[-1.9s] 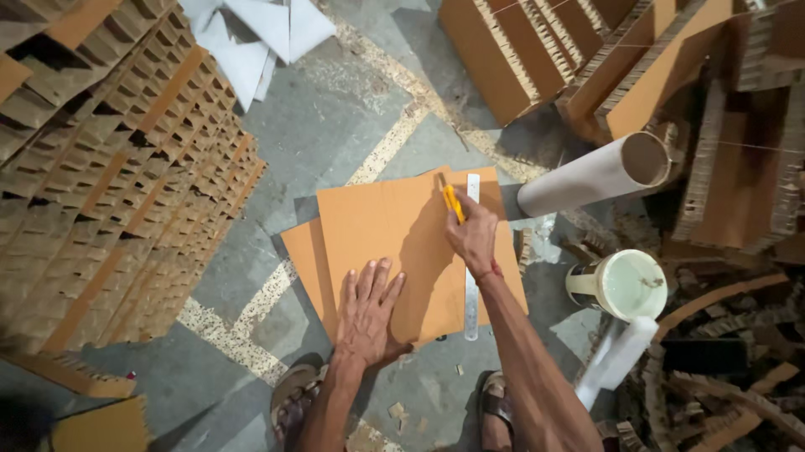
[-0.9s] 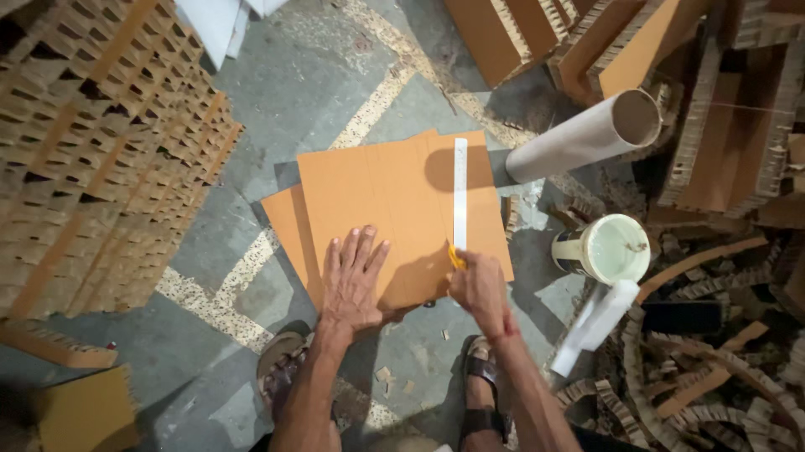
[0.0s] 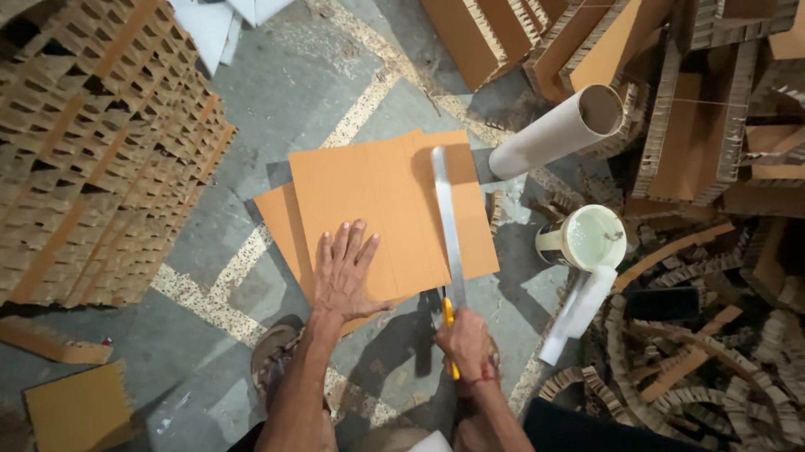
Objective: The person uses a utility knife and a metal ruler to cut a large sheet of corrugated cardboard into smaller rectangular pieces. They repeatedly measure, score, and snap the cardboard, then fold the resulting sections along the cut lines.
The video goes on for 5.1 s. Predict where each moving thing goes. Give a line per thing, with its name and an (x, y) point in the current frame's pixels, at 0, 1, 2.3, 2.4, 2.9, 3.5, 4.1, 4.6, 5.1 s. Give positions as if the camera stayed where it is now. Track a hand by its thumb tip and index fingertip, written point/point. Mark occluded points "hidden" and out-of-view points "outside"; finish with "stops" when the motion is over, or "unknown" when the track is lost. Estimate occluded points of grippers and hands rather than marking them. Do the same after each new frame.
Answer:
scored honeycomb cardboard sheet: (392, 220) (393, 221) (392, 233) (400, 246) (398, 282) (407, 291) (399, 305) (375, 290) (382, 286)
yellow utility knife: (450, 334) (432, 379) stops
metal ruler: (448, 230) (513, 238) (519, 269) stops
narrow honeycomb cardboard strip: hidden hidden hidden hidden hidden (409, 266) (426, 256) (429, 289) (446, 265)
left hand: (391, 309)/(373, 235) (389, 307)/(372, 235) (346, 208)/(279, 144) (327, 220)/(282, 166) (318, 270)/(298, 228) (300, 229)/(281, 234) (382, 309)/(374, 274) (425, 344)/(426, 308) (443, 343)/(429, 316)
right hand: (444, 322)/(453, 319) (493, 295)/(503, 298) (569, 248)/(541, 233) (559, 251)/(529, 237) (496, 251)/(475, 248) (546, 288)/(509, 262) (524, 263)/(518, 256) (427, 308)/(430, 272) (440, 262)/(438, 257)

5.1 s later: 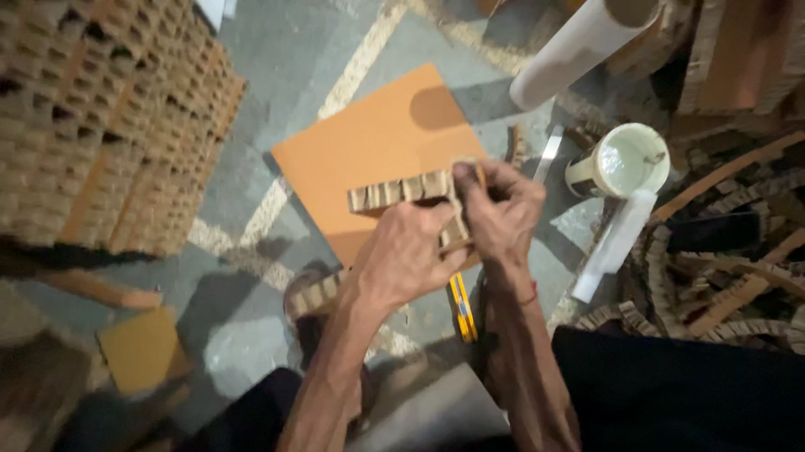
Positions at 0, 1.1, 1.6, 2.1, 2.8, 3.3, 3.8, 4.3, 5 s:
scored honeycomb cardboard sheet: (402, 201) (425, 207) (429, 199) (435, 212) (447, 222) (448, 230) (424, 227) (408, 197) (422, 214)
narrow honeycomb cardboard strip: (465, 178) (503, 148) (502, 141) (495, 138) (522, 145) (517, 155) hidden hidden hidden
left hand: (463, 249)/(449, 225) (462, 245)/(438, 227) (457, 240)/(440, 219) (459, 247)/(437, 229) (465, 244)/(450, 213) (457, 249)/(439, 223) (401, 217)/(381, 187) (339, 165)/(325, 162) (346, 173)/(339, 174)
right hand: (459, 176)/(457, 172) (476, 186)/(475, 184) (477, 204)/(478, 191) (486, 201)/(485, 195) (497, 212)/(499, 196) (508, 211)/(508, 208) outside (509, 206)/(500, 209) (504, 224)/(497, 209)

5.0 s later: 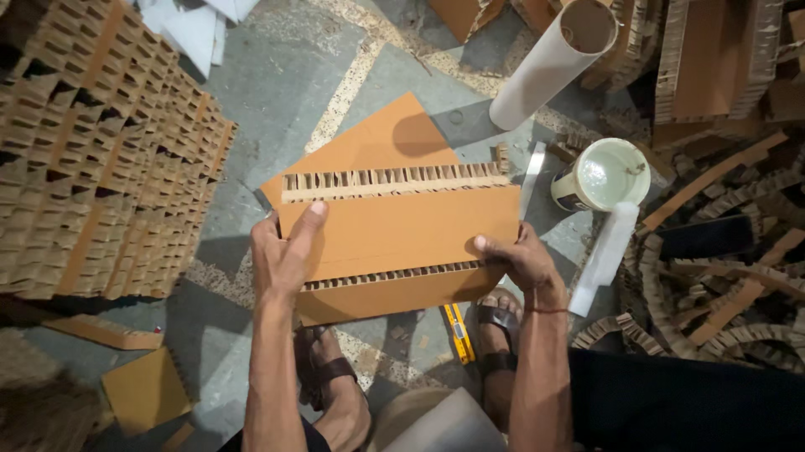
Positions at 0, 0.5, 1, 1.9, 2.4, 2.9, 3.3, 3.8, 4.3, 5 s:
scored honeycomb cardboard sheet: (400, 239) (405, 238) (404, 227) (337, 210) (338, 187) (359, 238) (342, 197) (344, 221) (349, 235) (329, 223)
narrow honeycomb cardboard strip: hidden (399, 265) (399, 268) (384, 229) (405, 217) (447, 202) (442, 184) (444, 147) (446, 115) (454, 136)
left hand: (319, 207)/(316, 208) (310, 207)/(310, 210) (290, 207)/(312, 201) (362, 242)/(343, 212) (401, 262)/(392, 244) (435, 283)/(420, 274) (418, 275)/(404, 258) (418, 286)/(408, 264) (419, 295)/(408, 269) (376, 286)/(370, 263)
right hand: (483, 240)/(477, 227) (481, 265)/(480, 240) (476, 264)/(480, 233) (462, 199)/(487, 170) (406, 236)/(406, 199) (436, 202)/(436, 192) (434, 201)/(430, 195) (441, 197)/(440, 190) (447, 190)/(450, 186) (441, 206)/(441, 191)

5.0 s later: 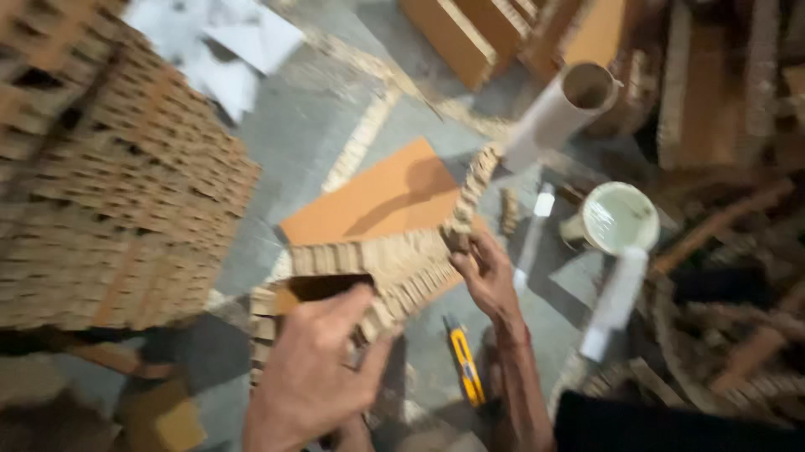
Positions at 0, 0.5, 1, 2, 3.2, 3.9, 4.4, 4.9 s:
scored honeycomb cardboard sheet: (358, 276) (348, 281) (337, 286) (417, 260) (392, 241) (394, 245) (394, 241) (394, 231)
narrow honeycomb cardboard strip: (473, 191) (522, 219) hidden hidden hidden hidden hidden hidden
left hand: (399, 339)/(395, 316) (402, 356)/(398, 340) (379, 380)/(377, 331) (360, 229)/(349, 169) (422, 304)/(402, 231) (412, 290)/(404, 230) (416, 287)/(406, 231) (421, 273)/(413, 221)
right hand: (458, 256)/(459, 242) (504, 250)/(506, 247) (553, 223)/(564, 204) (485, 260)/(482, 249) (445, 238)/(450, 186) (435, 246)/(439, 194) (425, 218)/(434, 162) (415, 190)/(404, 140)

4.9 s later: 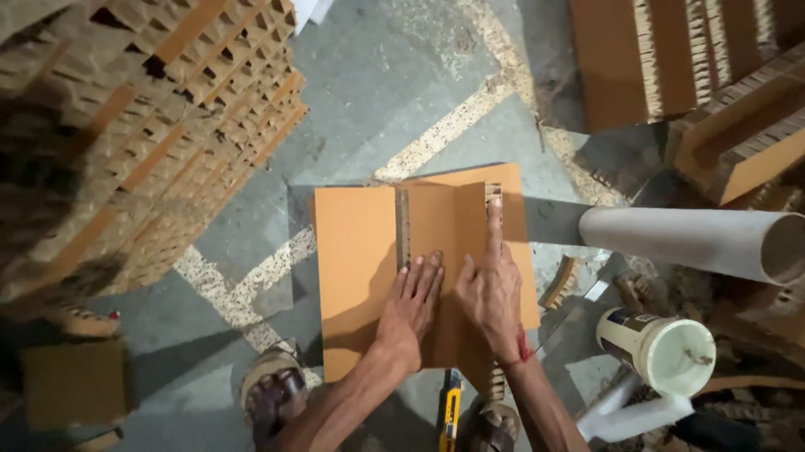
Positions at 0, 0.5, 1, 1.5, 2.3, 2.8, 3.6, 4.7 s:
scored honeycomb cardboard sheet: (415, 276) (408, 289) (408, 278) (410, 278) (419, 283) (425, 279) (431, 288) (436, 283)
left hand: (415, 321)/(438, 262) (410, 325)/(432, 268) (413, 318)/(431, 259) (360, 290)/(319, 278) (386, 299)/(345, 265) (403, 297)/(365, 264) (410, 272)/(387, 237) (414, 257)/(383, 187)
right hand: (472, 254)/(501, 199) (466, 268)/(514, 215) (465, 291)/(508, 235) (466, 288)/(506, 233) (455, 288)/(498, 232) (456, 288)/(495, 231) (450, 292)/(497, 234) (463, 248)/(508, 191)

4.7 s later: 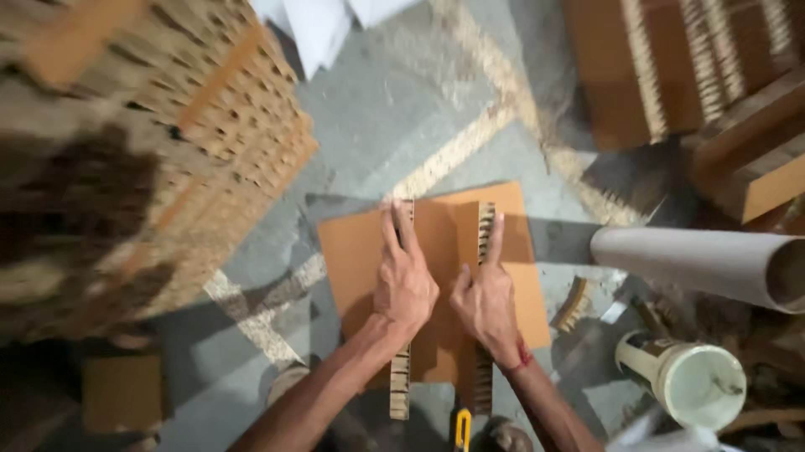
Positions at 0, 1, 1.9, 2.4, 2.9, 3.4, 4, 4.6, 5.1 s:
scored honeycomb cardboard sheet: (440, 295) (438, 297) (437, 293) (432, 300) (421, 317) (425, 300) (430, 304) (411, 304) (418, 285)
left hand: (420, 269)/(390, 200) (423, 256)/(395, 194) (413, 252)/(393, 191) (416, 239)/(381, 205) (392, 309)/(369, 265) (398, 302)/(380, 258) (407, 300)/(384, 257) (391, 368)/(413, 293) (411, 380)/(420, 281)
right hand: (468, 261)/(513, 206) (462, 260)/(493, 224) (451, 291)/(457, 250) (455, 288)/(463, 260) (432, 324)/(450, 297) (438, 337)/(448, 314) (442, 341)/(452, 313) (506, 335)/(539, 317) (442, 209)/(444, 208)

